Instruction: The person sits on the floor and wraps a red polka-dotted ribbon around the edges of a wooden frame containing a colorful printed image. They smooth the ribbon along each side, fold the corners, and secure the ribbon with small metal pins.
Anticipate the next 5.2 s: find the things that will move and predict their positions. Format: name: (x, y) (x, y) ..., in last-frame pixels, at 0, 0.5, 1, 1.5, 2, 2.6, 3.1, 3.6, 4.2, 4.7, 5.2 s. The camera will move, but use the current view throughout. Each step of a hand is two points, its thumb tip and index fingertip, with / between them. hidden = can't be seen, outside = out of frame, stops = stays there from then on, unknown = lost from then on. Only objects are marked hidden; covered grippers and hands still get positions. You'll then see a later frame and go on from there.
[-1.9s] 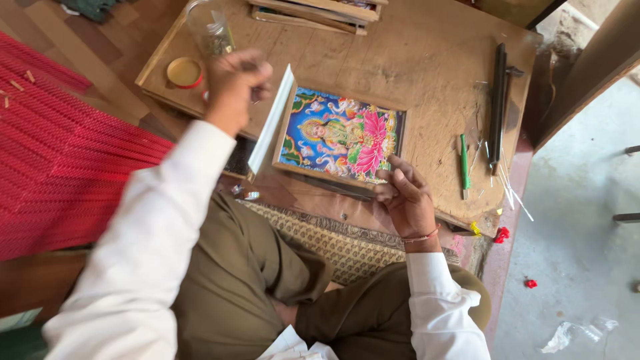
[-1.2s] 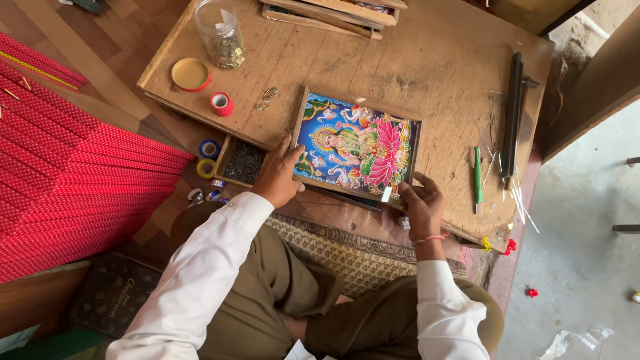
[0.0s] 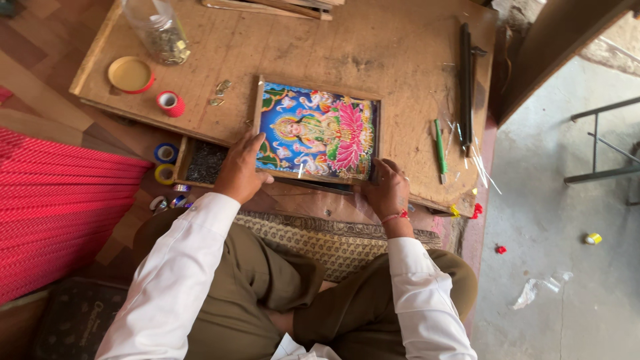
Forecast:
wooden frame with colorful goddess picture: (317, 134) (315, 132) (319, 127) (319, 127) (321, 126) (318, 128) (322, 126) stops
red polka-dotted ribbon roll: (171, 104) (171, 104) (171, 104) (171, 104) (171, 104) (171, 104) (171, 104) (171, 104) (320, 168) (331, 180) (325, 199)
left hand: (270, 180)/(261, 134) (269, 176)/(255, 123) (256, 168)/(259, 151) (258, 168)/(259, 159) (241, 179)/(236, 164) (241, 194)/(244, 194) (265, 167)/(251, 138) (201, 121)/(173, 90) (321, 179)/(316, 166) (334, 195)/(326, 182) (334, 215)/(323, 204)
right hand: (361, 183)/(376, 159) (360, 183)/(376, 157) (364, 181)/(379, 157) (366, 180)/(380, 157) (366, 176)/(380, 154) (373, 180)/(387, 155) (369, 173)/(378, 152) (373, 172)/(386, 149) (341, 186)/(344, 159) (340, 188)/(339, 174) (335, 201)/(336, 201)

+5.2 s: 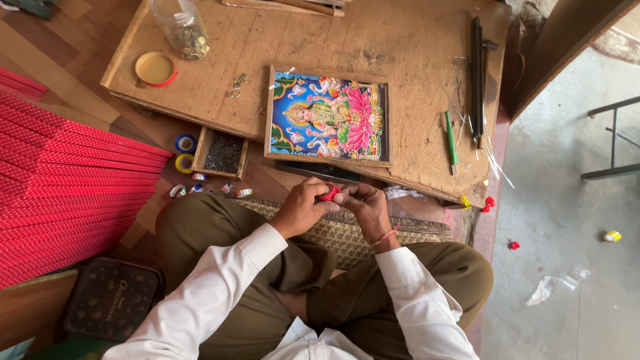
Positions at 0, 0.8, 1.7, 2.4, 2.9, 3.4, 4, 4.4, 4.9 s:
red polka-dotted ribbon roll: (329, 193) (248, 175) (249, 170) (255, 172) (257, 167) (260, 171) stops
left hand: (338, 208)/(327, 198) (274, 178)/(246, 180) (268, 169)/(258, 161) (275, 174)/(261, 160) (274, 164)/(266, 158) (274, 164)/(267, 162) (277, 162)/(271, 159) stops
right hand: (339, 195)/(340, 195) (392, 177)/(392, 182) (395, 172)/(395, 180) (398, 170)/(398, 179) (397, 169)/(398, 179) (399, 172)/(408, 176) (400, 169)/(409, 167) (267, 194)/(279, 156) (344, 182)/(382, 160)

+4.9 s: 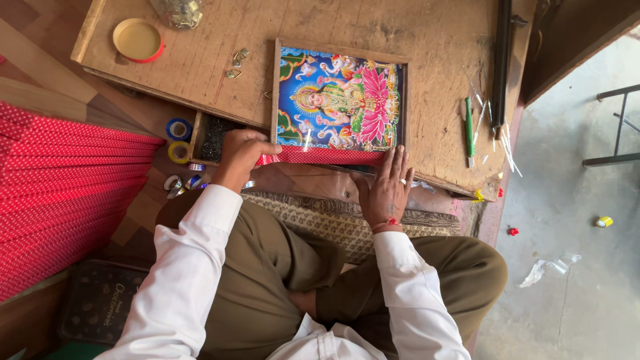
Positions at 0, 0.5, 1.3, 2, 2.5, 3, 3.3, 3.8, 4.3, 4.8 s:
wooden frame with colorful goddess picture: (340, 102) (339, 104) (339, 103) (340, 103) (342, 103) (372, 116) (383, 134) (352, 156) (356, 185) (359, 188)
red polka-dotted ribbon roll: (264, 158) hidden hidden hidden hidden (308, 179) (350, 211) (475, 223) (466, 210) (459, 199)
left hand: (280, 146)/(272, 142) (283, 153)/(280, 126) (300, 155)/(287, 126) (302, 156)/(292, 127) (305, 145)/(295, 123) (322, 135)/(317, 126) (344, 171)/(342, 167) (319, 155)/(240, 109) (306, 179)/(282, 157) (300, 170)/(298, 166)
right hand: (353, 171)/(394, 148) (378, 153)/(393, 149) (378, 161)/(400, 135) (398, 162)/(398, 137) (406, 158)/(397, 129) (455, 136)/(432, 133) (403, 151)/(400, 144) (407, 181)/(400, 163) (379, 190)/(363, 166) (372, 180)/(380, 176)

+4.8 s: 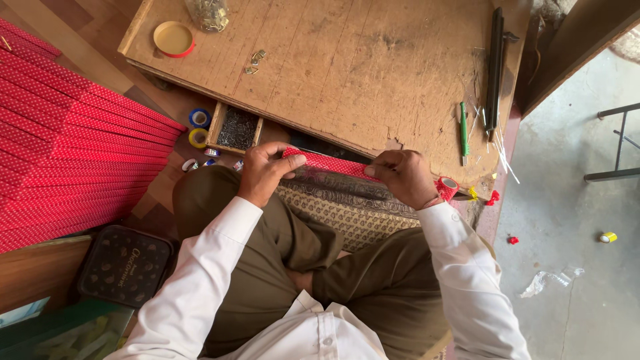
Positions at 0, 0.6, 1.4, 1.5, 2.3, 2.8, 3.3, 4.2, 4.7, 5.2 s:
wooden frame with colorful goddess picture: (355, 177) (362, 179) (360, 184) (362, 186) (352, 182) (348, 184) (347, 185) (346, 186) (354, 185) (345, 181)
red polka-dotted ribbon roll: (446, 189) (444, 191) (443, 194) (443, 193) (437, 195) (433, 200) (433, 199) (429, 199) (432, 200) (429, 195)
left hand: (301, 157)/(300, 154) (299, 148)/(300, 154) (287, 145)/(283, 135) (317, 175)/(319, 162) (351, 195)/(377, 175) (356, 196)/(385, 183) (398, 203)/(412, 184) (422, 197)/(424, 194) (331, 186)/(329, 173) (300, 174)/(304, 155)
right hand: (368, 171)/(376, 169) (372, 160)/(377, 159) (331, 180)/(337, 166) (331, 181)/(335, 167) (430, 192)/(434, 179) (433, 190)/(437, 190) (431, 190)/(433, 189) (430, 194)/(426, 194) (429, 191)/(443, 189) (395, 182)/(446, 178)

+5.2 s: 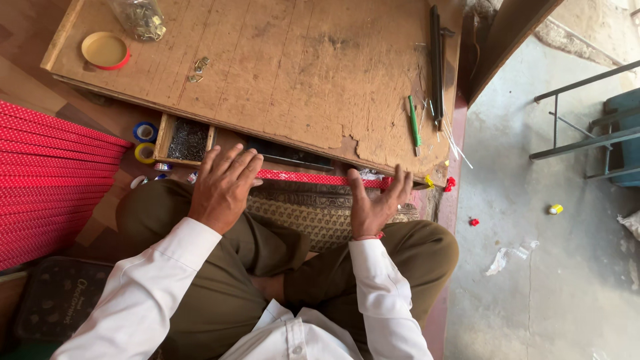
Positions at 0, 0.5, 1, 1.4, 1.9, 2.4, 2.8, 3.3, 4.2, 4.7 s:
wooden frame with colorful goddess picture: (302, 179) (304, 181) (311, 105) (301, 110) stops
red polka-dotted ribbon roll: (386, 184) (391, 187) (386, 187) (342, 188) (333, 183) (332, 182) (280, 186) (225, 169) (231, 158) (231, 158)
left hand: (256, 177)/(257, 157) (243, 177)/(251, 169) (271, 154)/(259, 144) (264, 143)/(262, 145) (250, 142)/(245, 145) (324, 202)/(329, 188) (286, 190)/(283, 187) (245, 167)/(224, 162) (248, 154)/(240, 154) (246, 154)/(238, 155)
right hand: (352, 175)/(400, 167) (336, 188)/(346, 163) (374, 134)/(371, 130) (350, 151)/(341, 152) (342, 156)/(334, 155) (341, 156)/(332, 157) (339, 155)/(333, 156) (341, 155)/(335, 158) (339, 172)/(342, 169) (338, 173)/(342, 171)

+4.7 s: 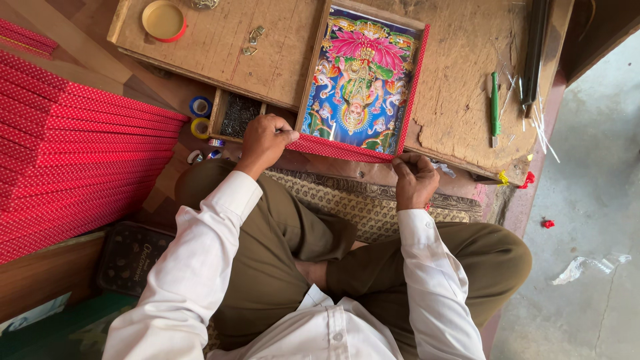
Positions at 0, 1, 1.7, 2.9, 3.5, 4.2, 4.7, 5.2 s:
wooden frame with colorful goddess picture: (362, 82) (359, 81) (378, 93) (359, 147) (371, 163) (389, 162) (386, 161) (383, 161)
red polka-dotted ribbon roll: (283, 136) (296, 149) (329, 173) hidden hidden (452, 186) (450, 188) hidden
left hand: (298, 133)/(290, 134) (305, 141)/(302, 142) (332, 142)/(321, 131) (353, 154)/(344, 154) (389, 159)/(385, 156) (392, 148)/(381, 150) (409, 158)/(393, 159) (412, 146)/(396, 144)
right hand: (396, 158)/(399, 157) (316, 131)/(332, 131) (359, 153)/(365, 140) (432, 164)/(419, 156) (428, 168)/(414, 163) (435, 159)/(437, 163) (436, 156)/(434, 163) (416, 174)/(417, 162)

